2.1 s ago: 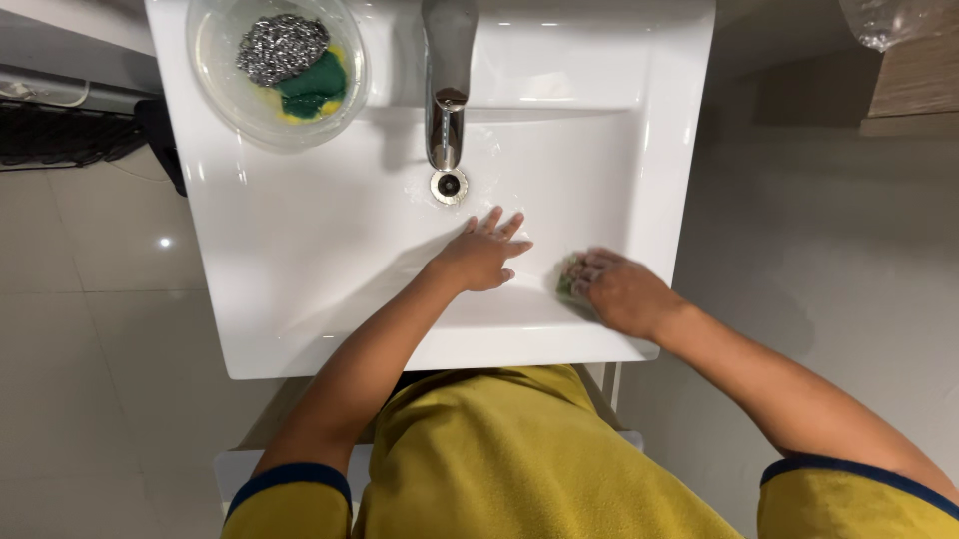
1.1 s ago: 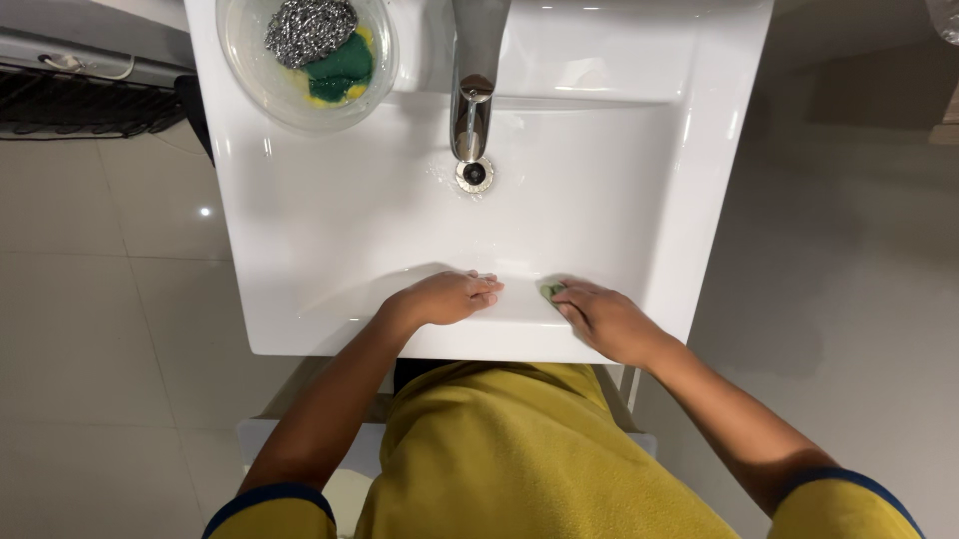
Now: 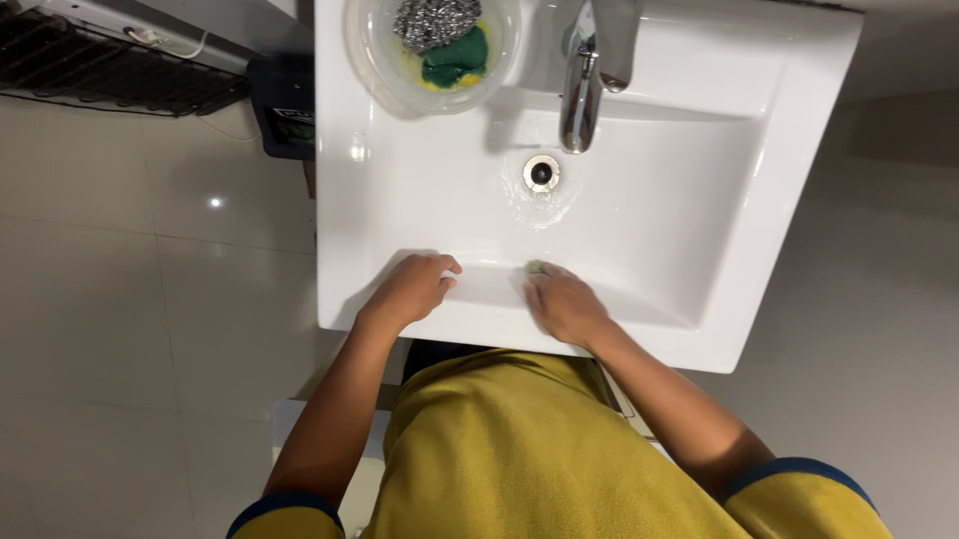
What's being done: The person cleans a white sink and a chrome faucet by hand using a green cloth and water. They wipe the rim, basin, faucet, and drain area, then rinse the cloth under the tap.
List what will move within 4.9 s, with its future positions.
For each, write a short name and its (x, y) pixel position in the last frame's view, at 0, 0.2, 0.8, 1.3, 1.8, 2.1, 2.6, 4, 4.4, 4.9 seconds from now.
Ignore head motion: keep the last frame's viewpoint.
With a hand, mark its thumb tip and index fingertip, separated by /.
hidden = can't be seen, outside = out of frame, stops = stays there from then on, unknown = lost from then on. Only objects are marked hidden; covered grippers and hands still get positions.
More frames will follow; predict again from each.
light green cloth: (536, 271) (471, 268) (520, 266) (479, 258) (436, 251) (385, 273) (492, 262) hidden (522, 141) (568, 154)
left hand: (453, 282)/(455, 274) (441, 281)/(445, 267) (449, 283)/(453, 261) (425, 253)/(439, 237) (398, 242)/(419, 227) (372, 232)/(392, 221) (441, 274)/(447, 256) (551, 142)/(547, 129) (503, 108)/(511, 113) (557, 114)/(570, 116)
right hand: (528, 285)/(538, 299) (472, 283)/(469, 276) (506, 290)/(519, 275) (416, 287)/(418, 284) (424, 278)/(444, 284) (393, 298)/(382, 284) (499, 272)/(499, 266) (539, 145)/(542, 132) (517, 128)/(510, 132) (591, 143)/(582, 154)

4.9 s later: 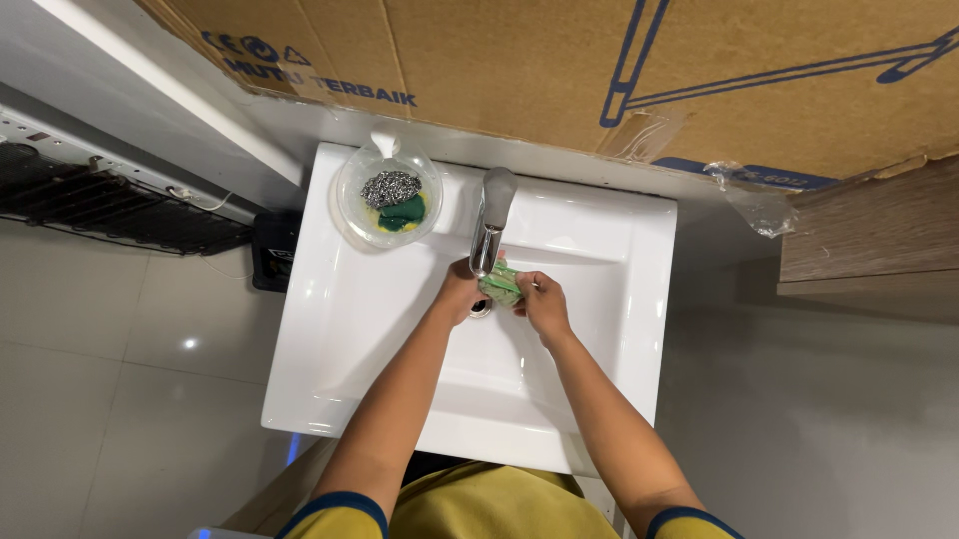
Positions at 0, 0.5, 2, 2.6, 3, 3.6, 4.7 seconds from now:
light green cloth: (502, 284) (484, 287) (449, 331) (458, 356) (410, 304) (359, 296) (374, 245)
left hand: (490, 255)/(502, 256) (475, 267)/(485, 260) (440, 363)/(437, 337) (405, 353)/(407, 334) (394, 353)/(399, 334) (344, 331)/(356, 312) (354, 328)/(364, 305)
right hand: (519, 277)/(514, 285) (496, 259)/(485, 263) (459, 354)/(450, 312) (475, 378)/(453, 354) (424, 327)/(406, 297) (349, 349)/(344, 305) (382, 288)/(374, 241)

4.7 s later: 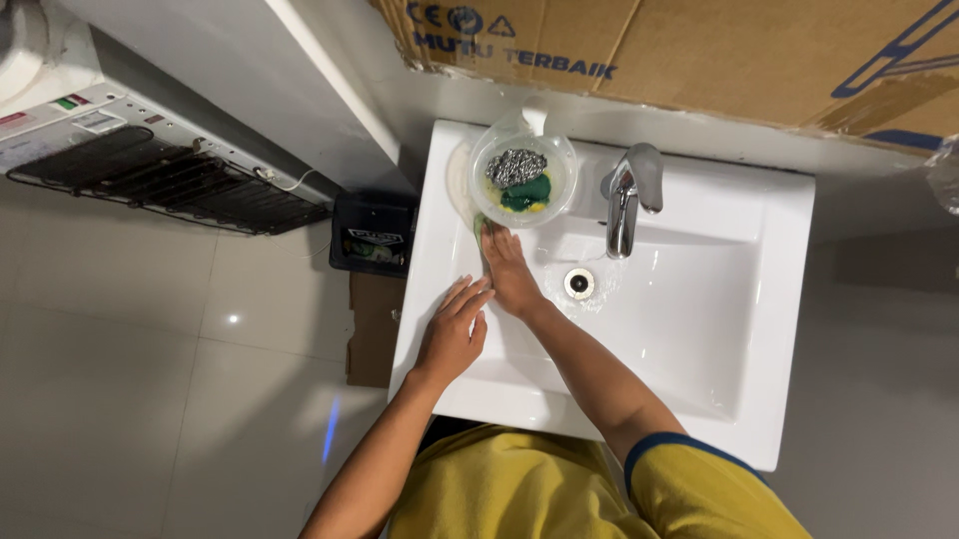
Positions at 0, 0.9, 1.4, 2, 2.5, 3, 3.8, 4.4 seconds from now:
light green cloth: (481, 229) (591, 282) (570, 250) (655, 262) (720, 211) (672, 227) (678, 214) (683, 203)
left hand: (480, 315)/(490, 292) (600, 254)/(607, 250) (587, 251)/(587, 270) (596, 256)/(606, 237) (621, 249)/(627, 242) (604, 241)/(606, 229) (598, 246)/(596, 229) (640, 254)/(652, 232)
right hand: (487, 273)/(483, 225) (596, 253)/(591, 258) (581, 260)/(573, 255) (648, 253)/(644, 262) (703, 217)/(719, 188) (679, 261)/(650, 221) (651, 234)/(637, 200) (677, 238)/(669, 202)

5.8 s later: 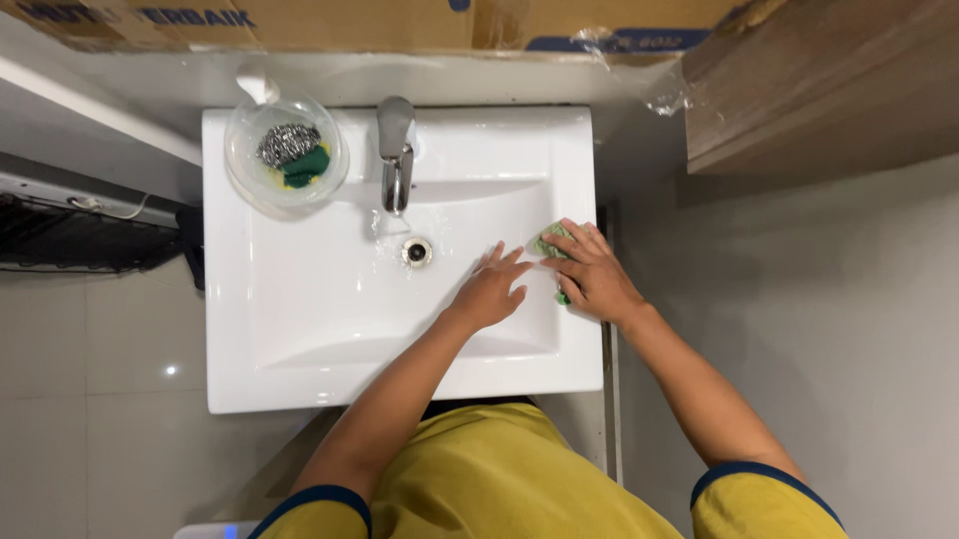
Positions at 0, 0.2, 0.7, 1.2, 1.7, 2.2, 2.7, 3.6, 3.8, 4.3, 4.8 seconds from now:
light green cloth: (556, 253) (554, 284) (557, 332) (554, 225) (554, 281) (550, 351) (495, 315) (418, 264) (422, 251) (417, 261) (429, 262)
left hand: (523, 290)/(529, 265) (527, 309)/(532, 279) (532, 319)/(544, 288) (529, 300)/(536, 264) (511, 301)/(518, 279) (477, 342)/(485, 332) (425, 349)/(432, 345) (393, 245)/(388, 239) (388, 238)/(393, 231) (415, 234)/(420, 225) (431, 234)/(436, 231)
right hand: (560, 279)/(546, 263) (563, 312)/(544, 294) (564, 354)/(545, 331) (561, 242)/(541, 224) (552, 303)/(544, 287) (537, 376)/(534, 358) (431, 371)/(425, 351) (434, 260)/(435, 254) (444, 231)/(450, 233) (415, 213)/(414, 224) (426, 224)/(427, 216)

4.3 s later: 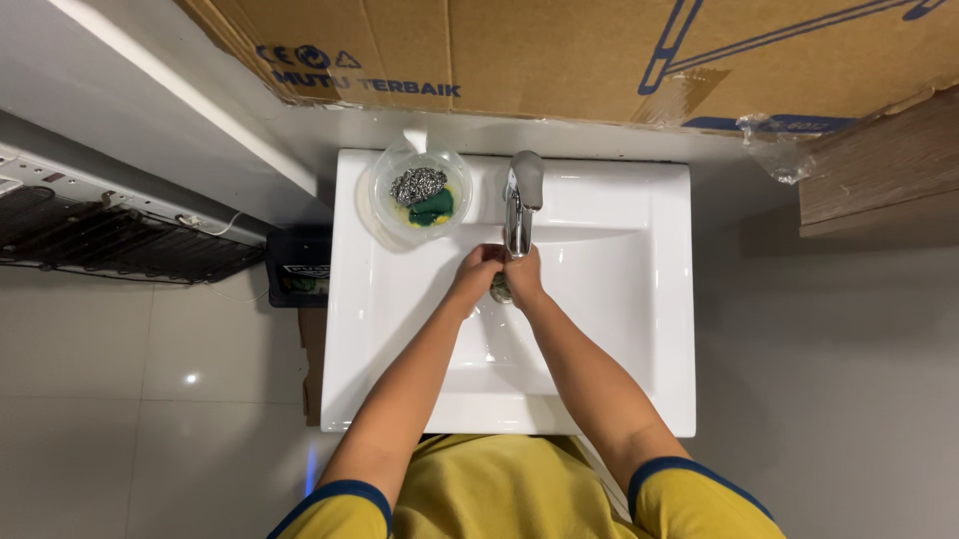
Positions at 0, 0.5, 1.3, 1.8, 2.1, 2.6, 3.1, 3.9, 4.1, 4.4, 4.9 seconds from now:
light green cloth: (501, 286) (513, 288) (503, 271) (488, 286) (475, 283) (507, 281) (512, 310) (568, 352) (573, 352) (588, 339) (590, 340)
clear plastic bowl with steel wool and sponge: (420, 190) (420, 190) (420, 190) (420, 190) (424, 190) (436, 219) (464, 277) (560, 320) (601, 308) (649, 260) (657, 205)
left hand: (502, 261)/(504, 253) (513, 261)/(516, 258) (503, 277)/(502, 252) (435, 245)/(428, 240) (420, 219)/(413, 229) (432, 245)/(436, 250) (455, 300)/(453, 298) (538, 341)/(521, 332) (572, 329)/(557, 317) (614, 285)/(592, 280) (629, 233)/(603, 239)
right hand: (503, 241)/(499, 251) (518, 253)/(517, 245) (519, 249)/(505, 253) (489, 259)/(482, 248) (470, 244)/(468, 246) (507, 259)/(510, 252) (517, 272)/(512, 264) (573, 305)/(562, 303) (594, 307)/(578, 307) (604, 307)/(587, 303) (595, 304)/(583, 303)

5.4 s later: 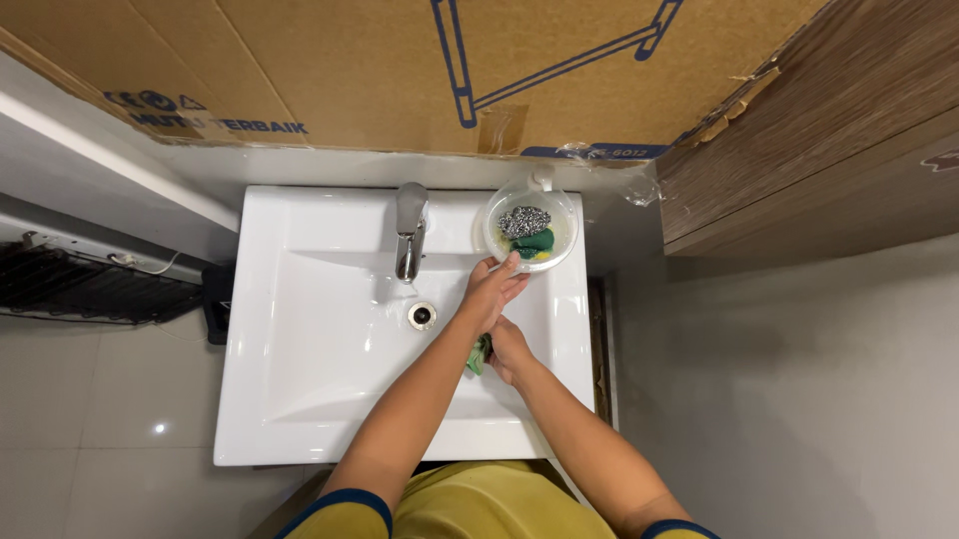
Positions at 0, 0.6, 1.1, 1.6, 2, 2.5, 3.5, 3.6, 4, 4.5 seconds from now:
light green cloth: (478, 353) (422, 307) (419, 292) (446, 307) (418, 313) (340, 331) (353, 314) (327, 319) (261, 319) (272, 287)
left hand: (513, 257)/(509, 258) (419, 284)/(416, 283) (408, 277)/(414, 297) (451, 290)/(442, 289) (412, 288)/(414, 299) (339, 341)/(329, 312) (357, 315)/(352, 308) (341, 334)/(314, 306) (284, 336)/(249, 313) (294, 299)/(261, 282)
right hand: (482, 318)/(473, 315) (420, 286)/(422, 277) (422, 277)/(418, 274) (467, 269)/(449, 277) (433, 283)/(428, 294) (355, 312)/(344, 323) (374, 301)/(358, 314) (363, 303)/(349, 316) (320, 331)/(323, 334) (323, 331)/(323, 334)

